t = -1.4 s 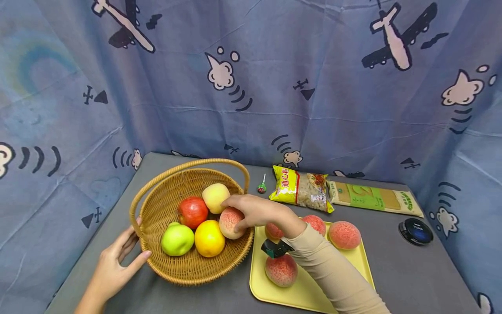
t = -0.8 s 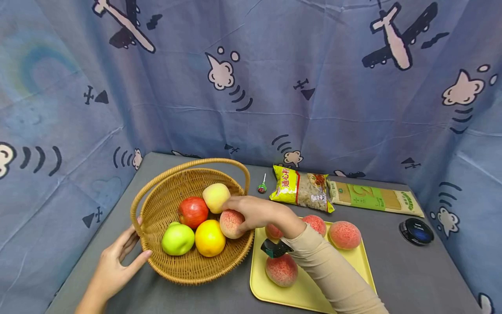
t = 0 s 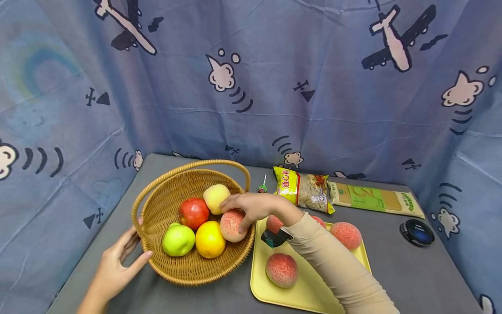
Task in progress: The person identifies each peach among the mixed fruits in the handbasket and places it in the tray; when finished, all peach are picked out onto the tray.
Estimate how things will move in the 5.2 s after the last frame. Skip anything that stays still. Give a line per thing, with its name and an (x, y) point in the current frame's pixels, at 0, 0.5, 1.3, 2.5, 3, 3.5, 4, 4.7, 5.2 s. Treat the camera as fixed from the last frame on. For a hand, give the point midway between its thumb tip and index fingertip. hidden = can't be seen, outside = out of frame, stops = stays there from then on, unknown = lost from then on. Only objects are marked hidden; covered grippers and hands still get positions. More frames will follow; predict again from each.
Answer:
speckled pink peach: (234, 225) (233, 228) (228, 219) (314, 257) (319, 273) (321, 276) (320, 276) hidden hidden
right hand: (240, 221) (239, 228) (235, 218) (321, 252) (325, 266) (326, 268) (324, 252) (258, 218) (217, 190)

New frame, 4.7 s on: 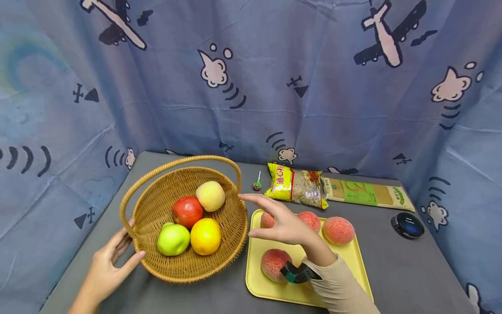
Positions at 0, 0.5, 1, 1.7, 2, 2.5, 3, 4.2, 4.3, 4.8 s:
pale yellow peach with red blush: (210, 195) (210, 195) (210, 195) (209, 197) (205, 201) (206, 203) (205, 206) (193, 200) (193, 201) (199, 206)
right hand: (252, 214) (211, 188) (202, 183) (211, 190) (213, 195) (212, 197) (214, 202) (201, 196) (201, 197) (207, 204)

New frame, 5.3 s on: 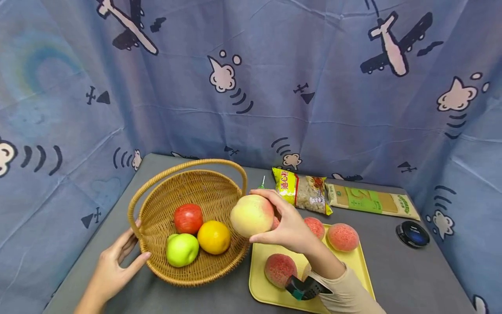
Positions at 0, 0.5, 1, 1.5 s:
pale yellow peach with red blush: (253, 215) (326, 238) (360, 271) (356, 283)
right hand: (258, 214) (330, 232) (364, 261) (360, 274)

